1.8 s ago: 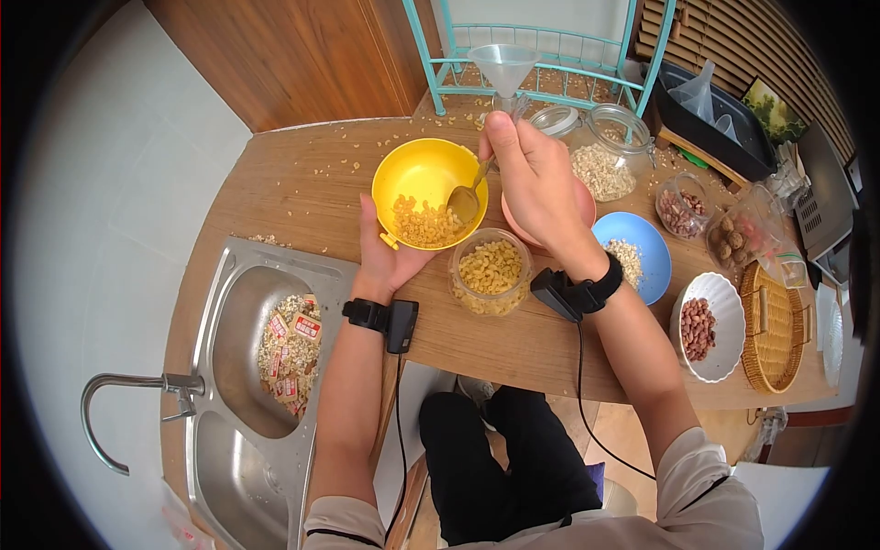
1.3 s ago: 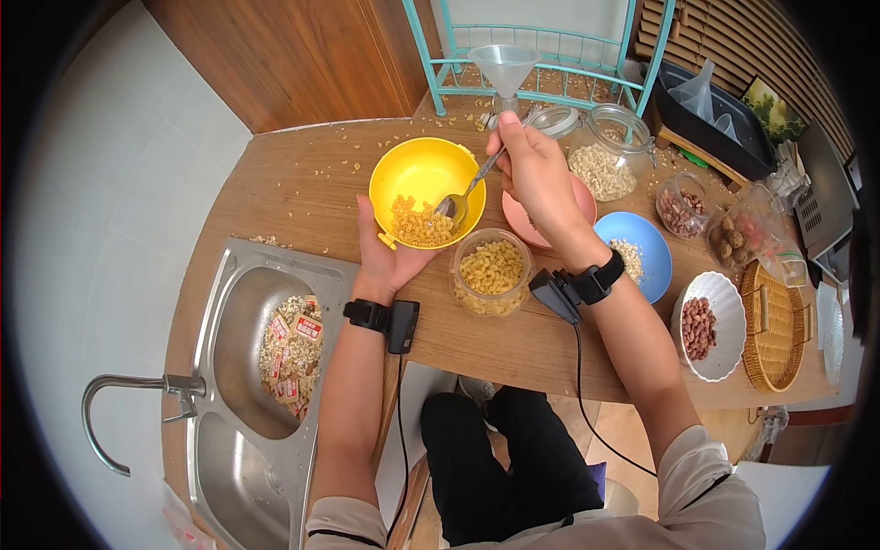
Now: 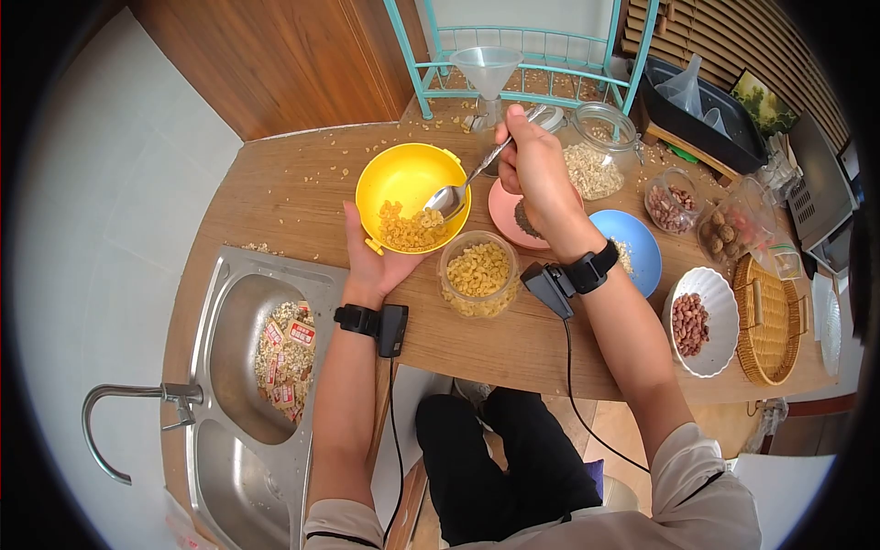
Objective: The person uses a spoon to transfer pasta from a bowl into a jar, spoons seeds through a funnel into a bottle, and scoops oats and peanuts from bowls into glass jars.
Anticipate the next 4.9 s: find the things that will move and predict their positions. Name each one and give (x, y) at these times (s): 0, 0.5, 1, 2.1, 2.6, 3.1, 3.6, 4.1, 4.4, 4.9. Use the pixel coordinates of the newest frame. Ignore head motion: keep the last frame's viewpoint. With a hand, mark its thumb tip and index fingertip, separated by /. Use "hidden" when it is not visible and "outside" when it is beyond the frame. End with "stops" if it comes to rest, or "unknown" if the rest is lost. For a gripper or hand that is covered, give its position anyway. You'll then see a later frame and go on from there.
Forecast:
metal spoon: (476, 173) (492, 177) (501, 193) (461, 181) (467, 179) (467, 178) (472, 174) (495, 176) (504, 185) (502, 185)
right hand: (516, 108)/(501, 139) (525, 104)/(516, 140) (508, 108)/(510, 163) (481, 119)/(471, 160) (495, 114)/(480, 155) (496, 113)/(483, 156) (508, 111)/(493, 148) (530, 103)/(521, 138) (520, 100)/(520, 148) (526, 96)/(517, 150)

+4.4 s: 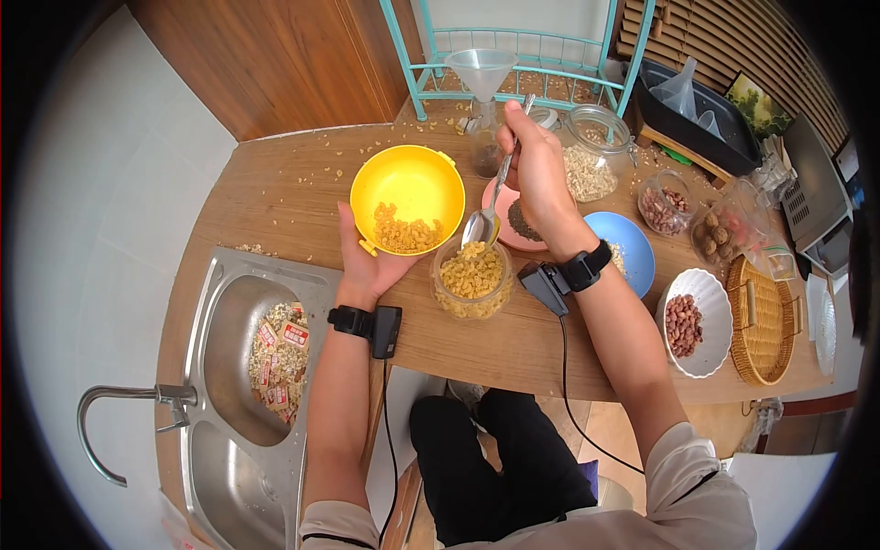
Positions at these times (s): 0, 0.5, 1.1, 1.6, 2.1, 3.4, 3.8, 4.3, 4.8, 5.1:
metal spoon: (498, 187) (496, 187) (459, 179) (463, 177) (465, 175) (495, 189) (496, 189) (496, 189) (495, 183) (466, 167)
right hand: (515, 102)/(513, 150) (520, 99)/(511, 152) (481, 117)/(470, 157) (490, 115)/(475, 157) (504, 108)/(484, 148) (519, 101)/(512, 153) unknown

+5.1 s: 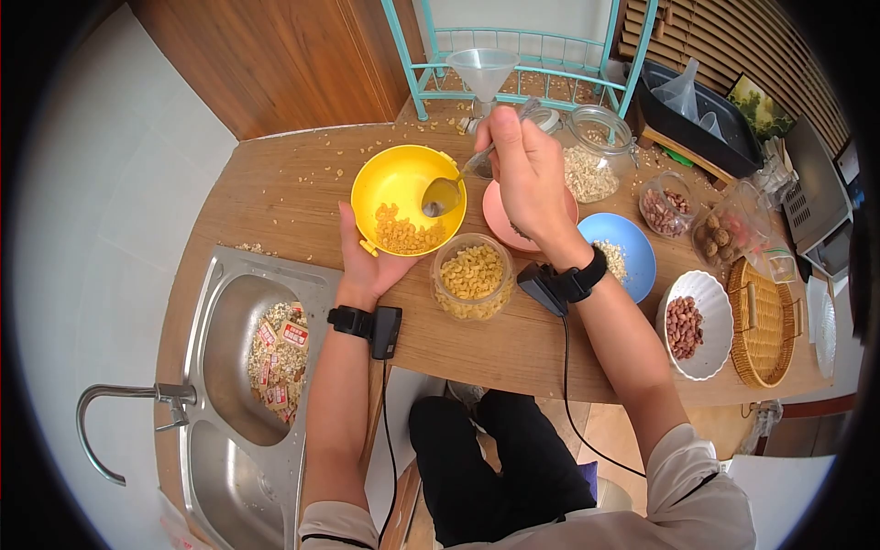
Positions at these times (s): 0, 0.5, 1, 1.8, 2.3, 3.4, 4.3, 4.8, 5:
metal spoon: (467, 168) (454, 186) (463, 175) (482, 176) (501, 184) (459, 184) (463, 180) (484, 180) (494, 183)
right hand: (504, 110)/(483, 151) (479, 121)/(466, 162) (499, 111)/(479, 153) (527, 103)/(514, 138) (527, 98)/(522, 151) (485, 119)/(470, 164) (497, 118)/(481, 154) (522, 109)/(510, 145) (525, 106)/(515, 150)

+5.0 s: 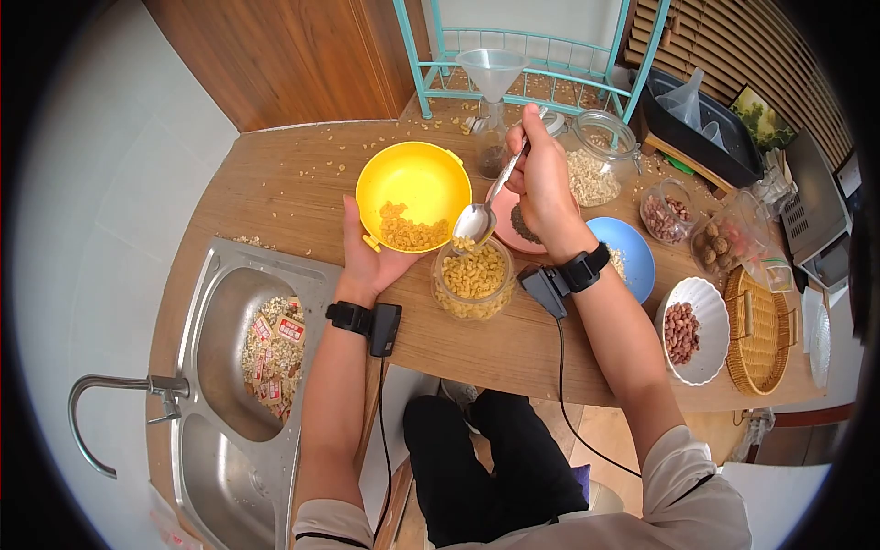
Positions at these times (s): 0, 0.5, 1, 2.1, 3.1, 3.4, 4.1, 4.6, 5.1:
metal spoon: (499, 183) (498, 195) (474, 169) (467, 183) (504, 193) (500, 198) (466, 161) (457, 183) (467, 179)
right hand: (534, 108)/(522, 151) (522, 107)/(512, 168) (508, 113)/(490, 153) (508, 114)/(488, 159) (530, 106)/(524, 154) (515, 102)/(513, 166) (517, 105)/(487, 146) (483, 123)/(470, 165) (506, 111)/(489, 153)

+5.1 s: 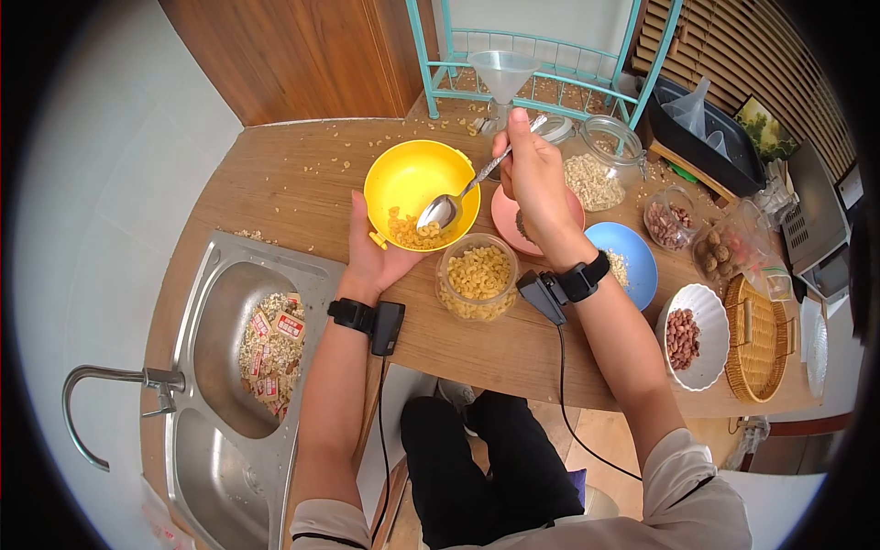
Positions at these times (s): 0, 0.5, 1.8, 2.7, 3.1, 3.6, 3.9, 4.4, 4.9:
metal spoon: (476, 179) (494, 185) (486, 172) (482, 183) (490, 179) (509, 190) (513, 190) (513, 190) (509, 177)
right hand: (518, 112)/(499, 153) (540, 110)/(523, 152) (515, 116)/(503, 157) (524, 110)/(511, 152) (536, 110)/(521, 151) (543, 111)/(534, 154) (549, 106)/(539, 158) (553, 104)/(536, 159) (572, 103)/(544, 151)

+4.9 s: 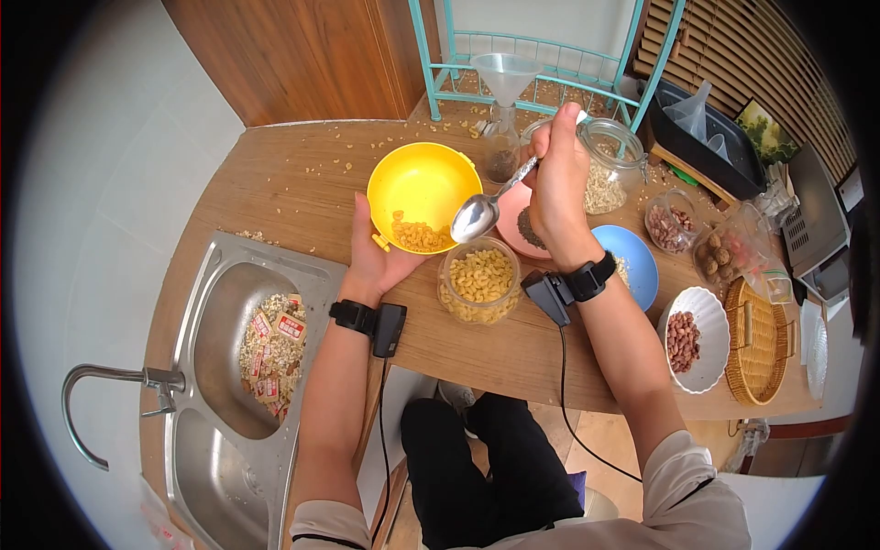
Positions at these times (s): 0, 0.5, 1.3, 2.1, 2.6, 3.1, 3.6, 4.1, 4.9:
metal spoon: (512, 180) (491, 176) (472, 193) (486, 187) (494, 187) (514, 196) (516, 198) (516, 195) (506, 187)
right hand: (574, 106)/(546, 155) (534, 116)/(509, 162) (511, 122)/(492, 171) (531, 120)/(515, 158) (539, 121)/(529, 154) (543, 115)/(538, 154) (547, 104)/(538, 159) (558, 102)/(538, 157) (574, 108)/(522, 135)

